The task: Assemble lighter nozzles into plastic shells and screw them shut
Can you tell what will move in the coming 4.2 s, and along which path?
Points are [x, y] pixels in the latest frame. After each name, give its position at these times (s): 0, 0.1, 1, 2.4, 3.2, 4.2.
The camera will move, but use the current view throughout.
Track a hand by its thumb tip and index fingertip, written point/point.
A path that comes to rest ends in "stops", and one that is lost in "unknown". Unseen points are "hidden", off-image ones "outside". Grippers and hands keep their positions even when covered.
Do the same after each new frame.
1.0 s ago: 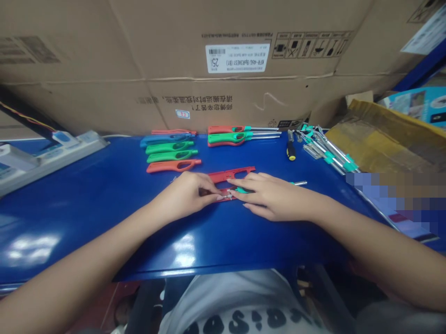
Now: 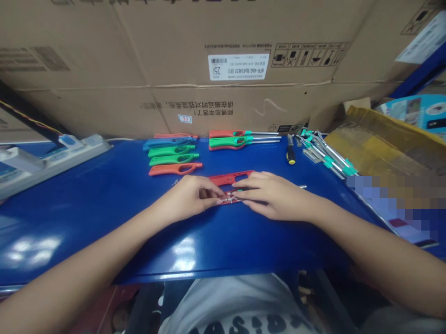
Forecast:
red lighter body with metal nozzle: [232, 199] [234, 199] [236, 197] [240, 194] [242, 193] [238, 196]
left hand: [222, 201]/[226, 197] [222, 201]/[226, 198] [224, 201]/[226, 192] [230, 208]/[242, 197] [228, 205]/[242, 197] [224, 190]/[229, 180]
right hand: [246, 203]/[233, 199] [246, 198]/[237, 196] [249, 195]/[242, 190] [254, 193]/[250, 193] [257, 173]/[249, 174] [254, 167]/[251, 166]

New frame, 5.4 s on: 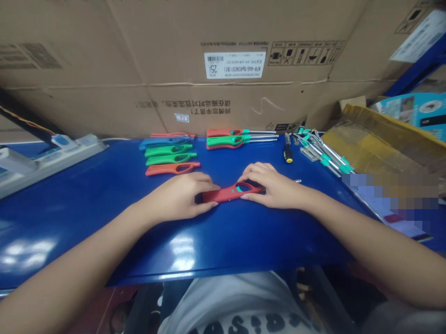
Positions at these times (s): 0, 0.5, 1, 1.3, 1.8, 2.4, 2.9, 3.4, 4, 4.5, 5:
red lighter body with metal nozzle: [231, 197] [232, 193] [233, 185] [235, 185] [230, 195] [232, 199] [232, 188] [226, 178] [230, 186] [226, 190] [226, 194]
red plastic shell half: [229, 192] [231, 190] [231, 182] [233, 183] [228, 193] [231, 197] [230, 186] [224, 177] [225, 184] [224, 188] [224, 192]
left hand: [214, 203]/[222, 194] [218, 198]/[221, 190] [218, 189]/[218, 186] [222, 193]/[220, 188] [226, 186]/[219, 202] [234, 206]/[235, 202] [226, 197]/[229, 186] [217, 187]/[216, 179] [217, 188]/[223, 173] [229, 198]/[226, 198] [229, 200]/[225, 201]
right hand: [242, 197]/[238, 187] [245, 194]/[239, 185] [246, 188]/[245, 181] [248, 187]/[251, 183] [243, 200]/[234, 179] [244, 196]/[233, 193] [251, 179]/[251, 180] [264, 170]/[259, 159] [254, 184]/[246, 184] [252, 183]/[248, 180] [247, 192]/[248, 192]

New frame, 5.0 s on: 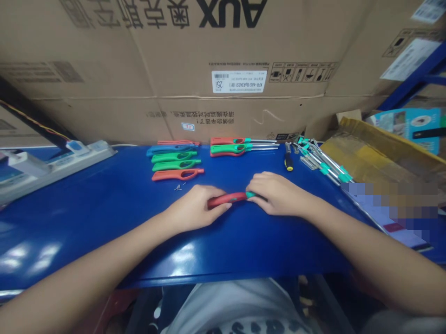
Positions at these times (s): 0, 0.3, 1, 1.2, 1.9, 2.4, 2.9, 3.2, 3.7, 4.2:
red lighter body with metal nozzle: [229, 199] [233, 195] [241, 197] [245, 199] [245, 203] [256, 205] stops
red plastic shell half: [226, 198] [231, 193] [239, 196] [242, 199] [244, 202] [255, 204] stops
black and yellow screwdriver: [288, 161] [288, 161] [288, 160] [301, 149] [221, 169] [264, 160] [264, 164] [264, 165] [266, 166] [264, 180]
small metal screw: hidden hidden hidden hidden [190, 188] [232, 194] [233, 200] [234, 201] [235, 210] [240, 224]
left hand: [232, 206]/[228, 207] [226, 206]/[228, 191] [222, 206]/[231, 193] [224, 209]/[234, 194] [234, 215]/[241, 202] [238, 216]/[243, 195] [237, 206]/[237, 203] [236, 205]/[237, 206] [240, 214]/[242, 214] [243, 230]/[243, 231]
right hand: [249, 198]/[250, 198] [257, 196]/[265, 198] [282, 166]/[289, 156] [296, 153]/[295, 149] [231, 159]/[226, 164] [273, 137]/[266, 152] [275, 137]/[265, 154] [274, 139]/[263, 155] [275, 142]/[268, 157] [257, 186]/[260, 166]

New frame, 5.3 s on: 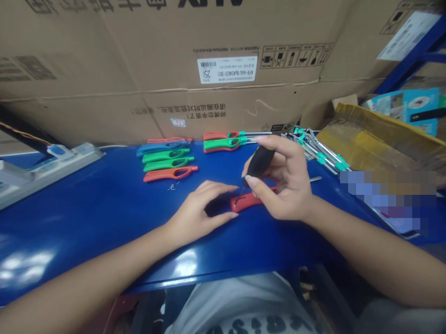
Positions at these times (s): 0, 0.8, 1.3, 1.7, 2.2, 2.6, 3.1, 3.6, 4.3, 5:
black and yellow screwdriver: [258, 164] [250, 174] [249, 176] [251, 177] [244, 176] [238, 173] [236, 168] [248, 173] [241, 174] [239, 171]
left hand: [237, 218]/[238, 192] [239, 216]/[243, 195] [239, 216]/[244, 197] [239, 216]/[243, 199] [239, 217]/[243, 200] [240, 215]/[243, 203] [237, 215]/[241, 205] [240, 214]/[246, 200] [244, 216]/[240, 203] [240, 214]/[239, 205]
right hand: [248, 184]/[256, 143] [244, 193]/[246, 157] [244, 194]/[246, 158] [244, 196]/[251, 161] [241, 194]/[238, 155] [237, 181]/[223, 152] [232, 172]/[219, 156] [244, 175]/[230, 153] [249, 177]/[224, 153] [249, 167]/[223, 152]

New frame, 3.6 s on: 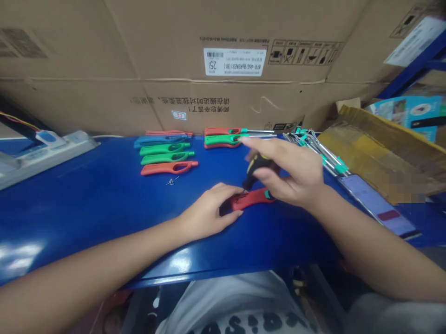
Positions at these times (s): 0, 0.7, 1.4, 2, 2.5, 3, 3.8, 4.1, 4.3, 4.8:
red plastic shell half: [253, 197] [254, 196] [251, 198] [253, 197] [250, 199] [250, 198] [248, 199] [252, 198] [252, 197] [246, 203]
black and yellow screwdriver: [255, 170] [248, 170] [245, 167] [248, 169] [247, 173] [251, 175] [252, 178] [259, 174] [247, 175] [260, 183]
left hand: [241, 212]/[247, 197] [244, 214]/[241, 200] [241, 211]/[240, 203] stops
right hand: [252, 172]/[237, 148] [257, 173]/[231, 148] [257, 163]/[229, 147] [255, 170]/[229, 150] [243, 182]/[229, 161] [249, 183]/[235, 163] [248, 188]/[232, 165] [245, 186]/[237, 166] [254, 170]/[228, 160] [242, 195]/[238, 179]

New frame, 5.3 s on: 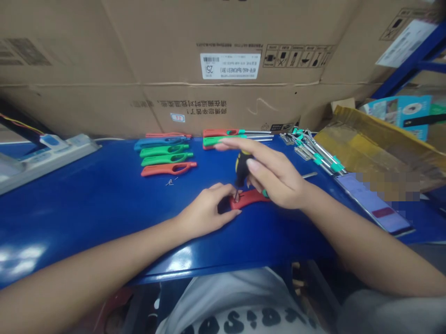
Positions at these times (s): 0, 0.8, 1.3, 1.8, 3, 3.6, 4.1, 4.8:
red lighter body with metal nozzle: [252, 198] [252, 198] [251, 197] [250, 198] [245, 201] [233, 191] [230, 156] [230, 151]
red plastic shell half: [250, 197] [250, 197] [250, 196] [249, 197] [243, 201] [231, 190] [227, 155] [228, 150]
black and yellow screwdriver: [242, 168] [252, 171] [241, 172] [243, 171] [246, 173] [308, 131] [292, 143] hidden
left hand: [240, 210]/[238, 203] [240, 211]/[238, 203] [239, 210]/[237, 204] [239, 210]/[238, 204] [239, 211]/[239, 202] [221, 196]/[224, 189] [221, 159]/[223, 158] [223, 153]/[222, 148]
right hand: [251, 171]/[223, 156] [240, 178]/[235, 165] [246, 173]/[225, 160] [239, 178]/[227, 163] [230, 189]/[229, 171] [296, 127]/[296, 124] [285, 144]/[281, 142] [278, 157]/[274, 150]

